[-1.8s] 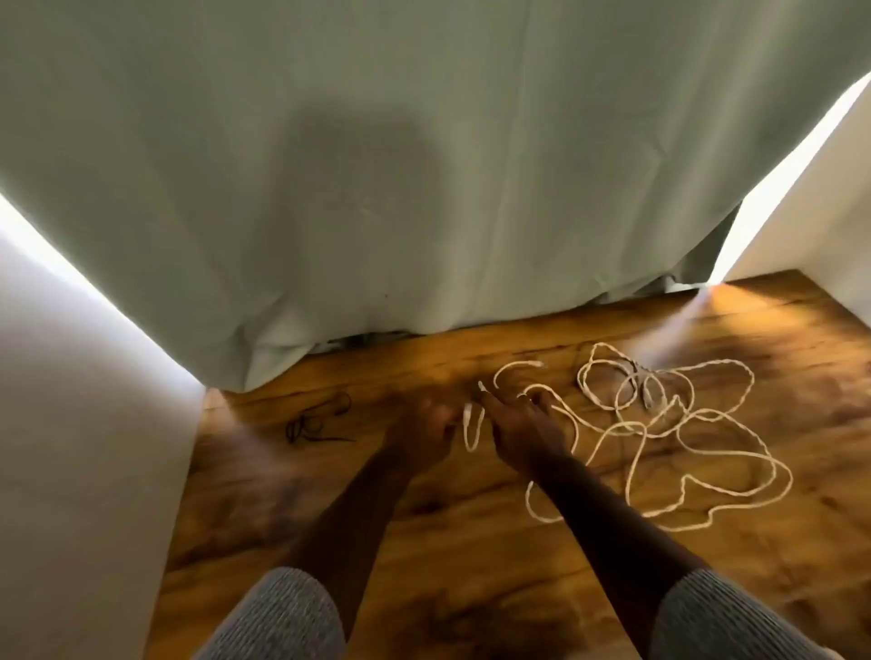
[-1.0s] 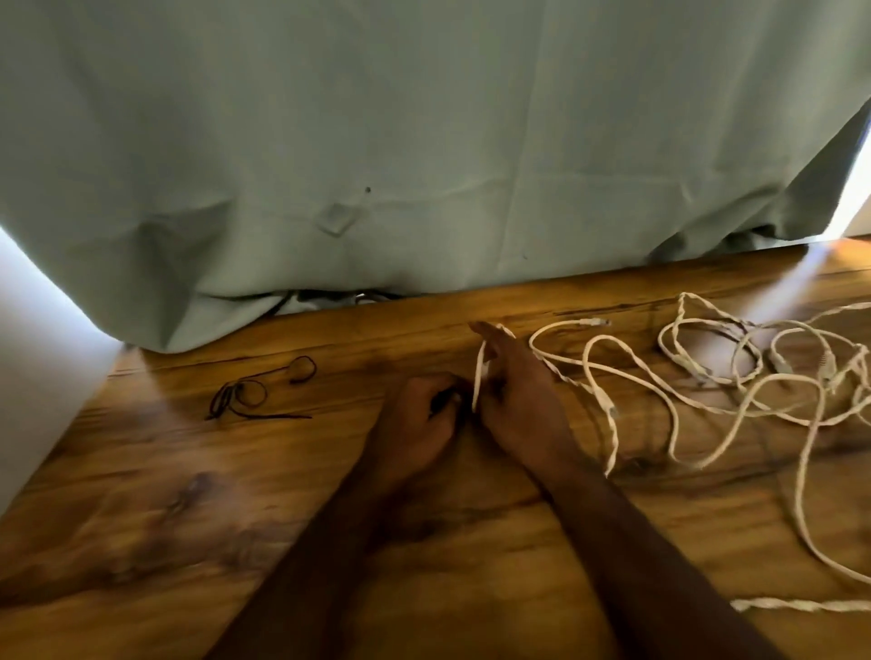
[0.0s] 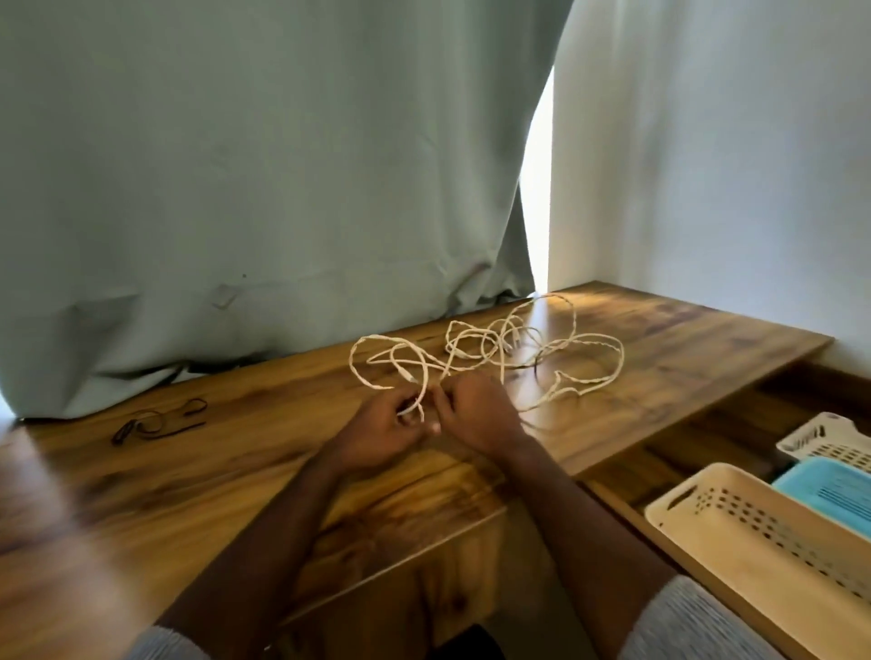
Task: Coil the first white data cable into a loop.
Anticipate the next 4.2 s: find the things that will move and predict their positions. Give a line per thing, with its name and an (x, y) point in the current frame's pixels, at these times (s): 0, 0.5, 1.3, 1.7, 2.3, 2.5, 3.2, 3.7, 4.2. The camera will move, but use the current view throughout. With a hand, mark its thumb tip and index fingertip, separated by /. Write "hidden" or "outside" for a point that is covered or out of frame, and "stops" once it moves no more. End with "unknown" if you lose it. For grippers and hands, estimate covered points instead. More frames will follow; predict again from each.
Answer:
white data cable: (408, 365) (385, 338) (427, 251) (406, 270) (376, 264) (381, 268) (397, 275) (417, 300) (430, 250)
tangle of white data cables: (538, 351) (538, 351) (538, 351) (538, 351) (538, 351) (538, 351) (471, 370) (487, 371) (490, 344)
left hand: (441, 428)/(438, 401) (366, 346)/(377, 352) (451, 294)/(449, 281) (419, 283)/(425, 288) (371, 259)/(382, 266) (373, 263)/(383, 270) (361, 267)/(372, 275) (379, 287)/(387, 294) (409, 289)/(414, 297)
right hand: (428, 380)/(442, 409) (498, 368)/(494, 346) (410, 224)/(426, 243) (443, 310)/(462, 280) (476, 278)/(485, 278) (477, 258)/(490, 280) (494, 341)/(494, 341) (514, 366)/(500, 350) (494, 274)/(496, 285)

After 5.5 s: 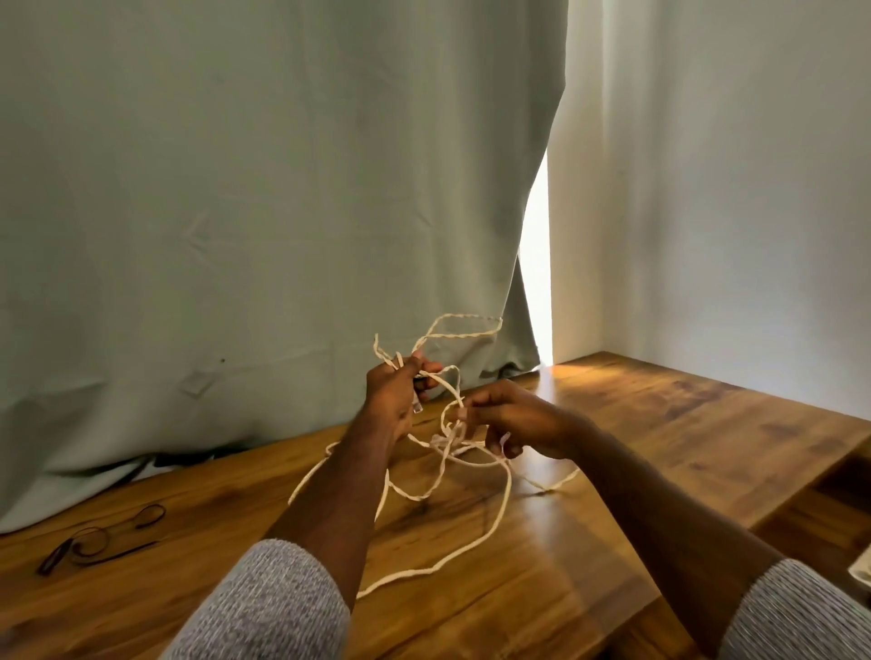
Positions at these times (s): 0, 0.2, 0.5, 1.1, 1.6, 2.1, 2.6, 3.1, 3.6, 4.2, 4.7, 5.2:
white data cable: (429, 361) (417, 360) (388, 373) (345, 418) (349, 434) (322, 460) (331, 435) (304, 461) (300, 477) (289, 452) (262, 447) (242, 468)
tangle of white data cables: (476, 463) (476, 463) (445, 478) (501, 440) (491, 444) stops
left hand: (418, 355)/(432, 365) (412, 353)/(420, 364) (378, 343)/(388, 368) (322, 415)/(308, 436) (316, 436)/(334, 458) (251, 419)/(272, 444) (271, 427)/(284, 409) (302, 466)/(307, 492) (284, 454)/(285, 484) (258, 433)/(292, 429) (212, 421)/(252, 405) (234, 433)/(245, 428)
right hand: (463, 416)/(457, 425) (473, 380)/(475, 402) (443, 366)/(436, 384) (423, 456)/(423, 453) (451, 374)/(447, 358) (286, 435)/(269, 420) (289, 505)/(290, 497) (292, 496)/(298, 493) (300, 456)/(296, 471) (311, 431)/(308, 440) (274, 496)/(297, 488) (275, 508)/(284, 503)

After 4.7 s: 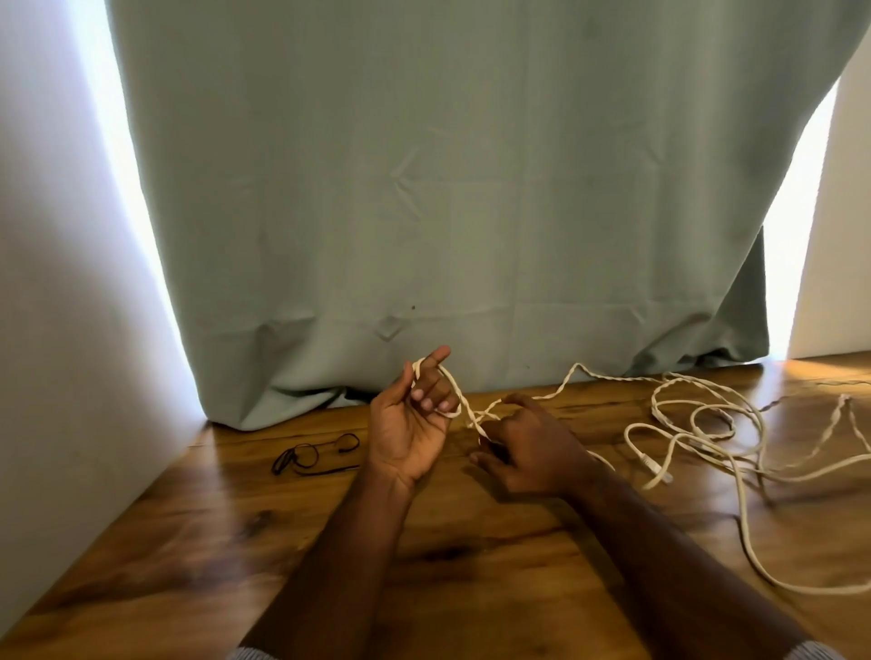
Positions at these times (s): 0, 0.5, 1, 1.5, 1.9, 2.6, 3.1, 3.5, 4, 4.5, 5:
white data cable: (460, 400) (439, 418) (477, 431) (491, 449) (488, 445) (459, 406) (439, 416) (472, 428) (501, 448) (502, 434) (470, 401)
left hand: (420, 365)/(453, 355) (431, 381)/(443, 377) (483, 413)/(489, 440) (492, 402)/(492, 437) (479, 401)/(482, 434) (430, 376)/(466, 377) (438, 389)/(452, 388) (482, 419)/(491, 435) (502, 409)/(492, 439) (479, 381)/(485, 426) (428, 365)/(475, 376)
right hand: (469, 453)/(488, 450) (472, 466)/(480, 463) (480, 430)/(481, 413) (499, 417)/(487, 415) (501, 406)/(488, 415) (489, 438)/(497, 449) (476, 467)/(466, 452) (483, 438)/(482, 418) (492, 402)/(482, 413) (495, 383)/(490, 411) (515, 394)/(518, 410)

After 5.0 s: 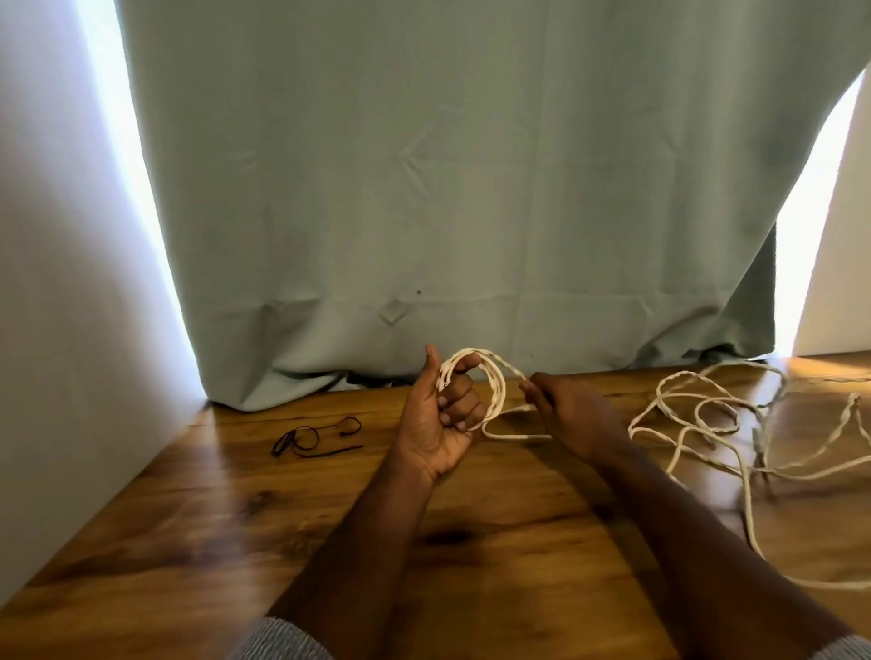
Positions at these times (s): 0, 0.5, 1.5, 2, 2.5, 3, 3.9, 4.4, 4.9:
white data cable: (476, 388) (436, 392) (508, 412) (488, 396) (454, 384) (433, 385) (417, 400) (481, 427) (457, 400)
left hand: (435, 349)/(483, 362) (434, 366)/(448, 357) (491, 378)/(499, 412) (452, 356)/(464, 392) (422, 353)/(443, 368) (420, 355)/(444, 341) (416, 367)/(427, 369) (487, 388)/(483, 434) (462, 395)/(464, 416)
right hand: (522, 382)/(523, 398) (463, 449)/(487, 445) (513, 377)/(493, 397) (522, 382)/(514, 401) (502, 391)/(497, 372) (508, 418)/(489, 378) (464, 428)/(441, 415) (542, 369)/(535, 354) (533, 420)/(532, 392)

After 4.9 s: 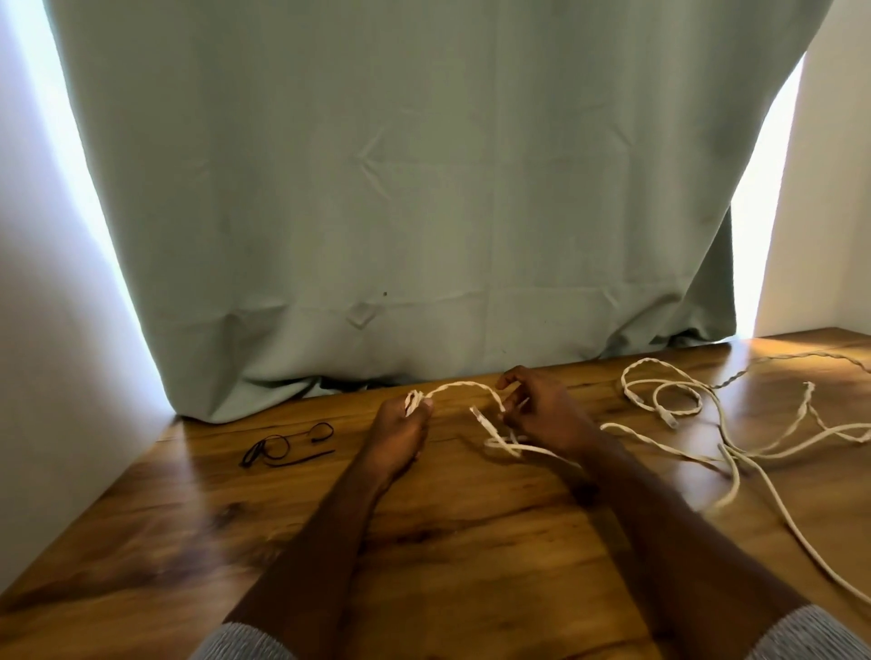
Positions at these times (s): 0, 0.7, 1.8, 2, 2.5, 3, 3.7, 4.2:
white data cable: (425, 400) (418, 397) (433, 390) (446, 396) (438, 417) (485, 449) (442, 397) (397, 389)
left hand: (430, 395)/(432, 415) (423, 393)/(421, 402) (440, 395)/(441, 414) (426, 373)/(431, 400) (429, 375)/(432, 406) (481, 404)/(471, 438) (429, 368)/(432, 379) (377, 365)/(386, 370)
right hand: (500, 415)/(498, 388) (487, 440)/(501, 442) (532, 376)/(525, 358) (489, 380)/(485, 372) (468, 398)/(442, 369) (482, 352)/(480, 359) (461, 406)/(452, 356) (458, 434)/(439, 442)

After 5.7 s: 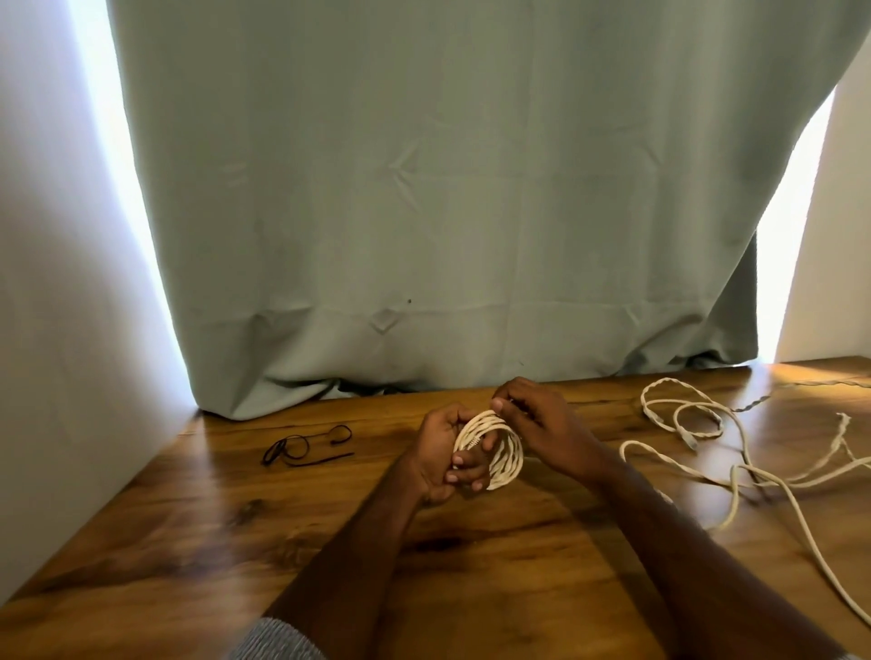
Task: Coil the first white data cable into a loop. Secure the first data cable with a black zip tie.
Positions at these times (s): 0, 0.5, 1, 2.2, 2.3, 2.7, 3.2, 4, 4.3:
white data cable: (490, 449) (437, 473) (306, 453) (275, 440) (289, 439) (313, 441) (324, 446) stops
black zip tie: (301, 448) (301, 448) hidden (333, 420) (342, 413) (344, 389) (380, 416) (360, 426) (359, 431)
left hand: (477, 413)/(493, 448) (436, 399)/(448, 436) (290, 406)/(302, 422) (245, 406)/(260, 424) (260, 401)/(271, 421) (289, 403)/(307, 424) (307, 403)/(321, 419) (285, 402)/(303, 427) (291, 402)/(310, 423)
right hand: (494, 400)/(490, 413) (449, 383)/(441, 428) (316, 396)/(307, 428) (379, 412)/(375, 411) (392, 397)/(387, 397) (391, 379)/(393, 384) (366, 379)/(376, 386) (347, 409)/(346, 402) (341, 416)/(342, 413)

